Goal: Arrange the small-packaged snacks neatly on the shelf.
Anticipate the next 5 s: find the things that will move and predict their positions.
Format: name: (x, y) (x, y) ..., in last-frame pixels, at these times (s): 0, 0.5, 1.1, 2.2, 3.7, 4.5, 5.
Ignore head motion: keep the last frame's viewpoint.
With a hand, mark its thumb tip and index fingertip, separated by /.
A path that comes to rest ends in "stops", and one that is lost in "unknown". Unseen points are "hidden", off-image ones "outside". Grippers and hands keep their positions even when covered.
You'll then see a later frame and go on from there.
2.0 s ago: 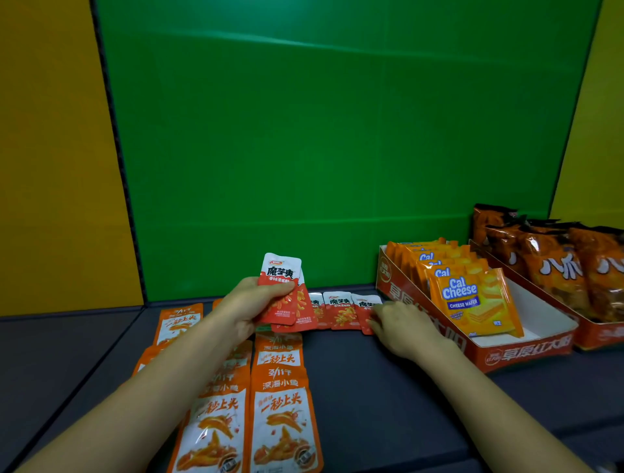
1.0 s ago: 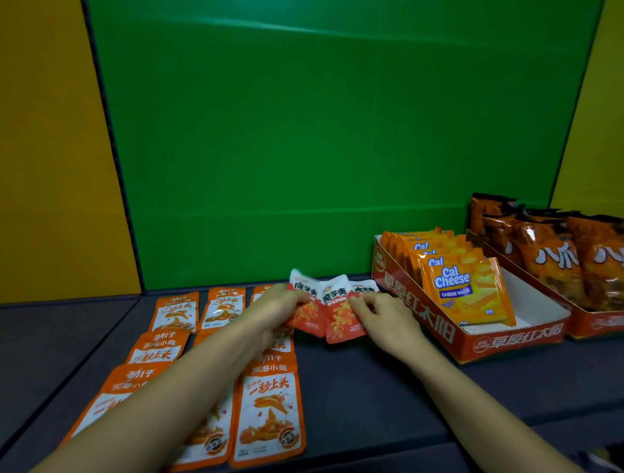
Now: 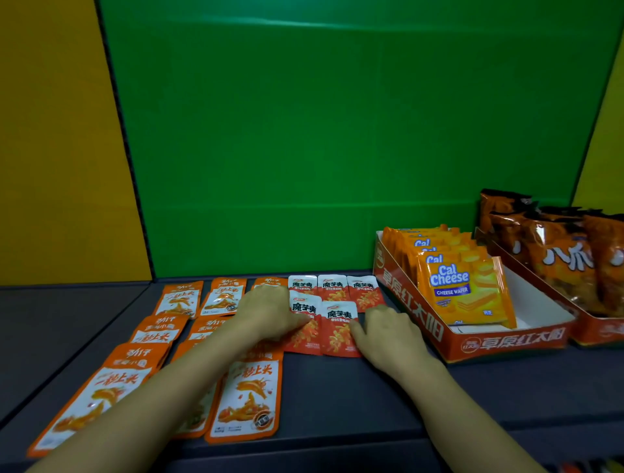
red and white konjac snack packet: (304, 324) (317, 315) stops
left hand: (311, 310)/(282, 300) (178, 297)/(170, 296) outside outside outside outside outside
right hand: (352, 310)/(365, 316) (217, 303)/(216, 297) outside outside outside outside outside

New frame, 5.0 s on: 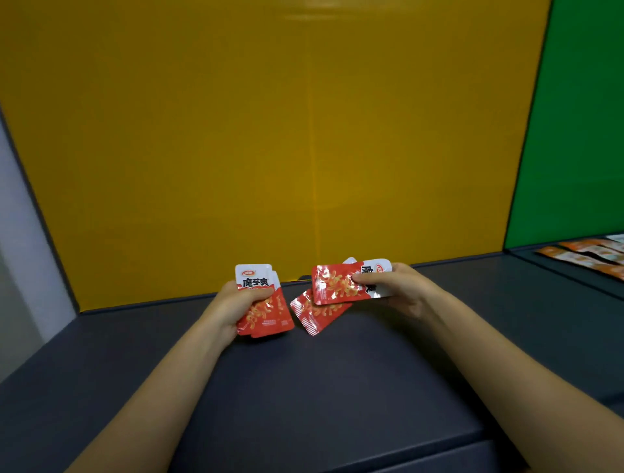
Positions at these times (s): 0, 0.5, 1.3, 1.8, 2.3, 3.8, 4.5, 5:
red and white konjac snack packet: (349, 281) (589, 333) outside outside outside outside stops
red and white konjac snack packet: (320, 309) (530, 379) outside outside outside outside outside outside
red and white konjac snack packet: (254, 298) (515, 329) outside outside outside outside outside outside
red and white konjac snack packet: (276, 314) hidden hidden outside outside outside outside outside
left hand: (274, 291)/(273, 284) (504, 313)/(509, 313) outside outside outside outside outside outside
right hand: (351, 281)/(350, 275) (564, 319)/(550, 305) outside outside outside outside outside outside

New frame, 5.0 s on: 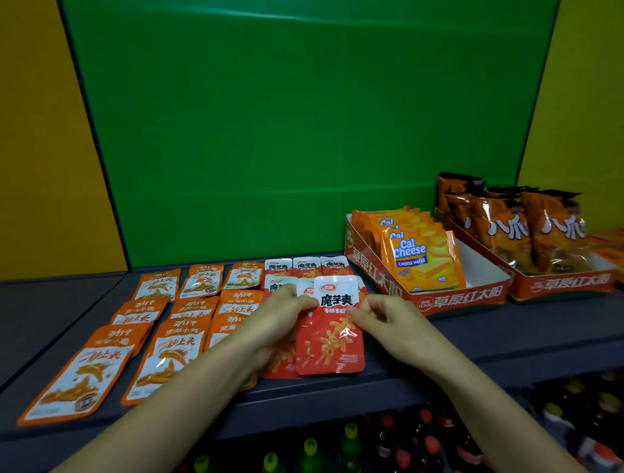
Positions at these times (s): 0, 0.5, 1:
red and white konjac snack packet: (332, 325) (376, 337) (374, 334)
red and white konjac snack packet: (303, 293) (328, 336) (329, 341)
left hand: (320, 297)/(321, 302) (326, 305)/(306, 311) (329, 310)/(305, 314)
right hand: (343, 305)/(365, 330) (378, 316)/(403, 341) (378, 312)/(398, 332)

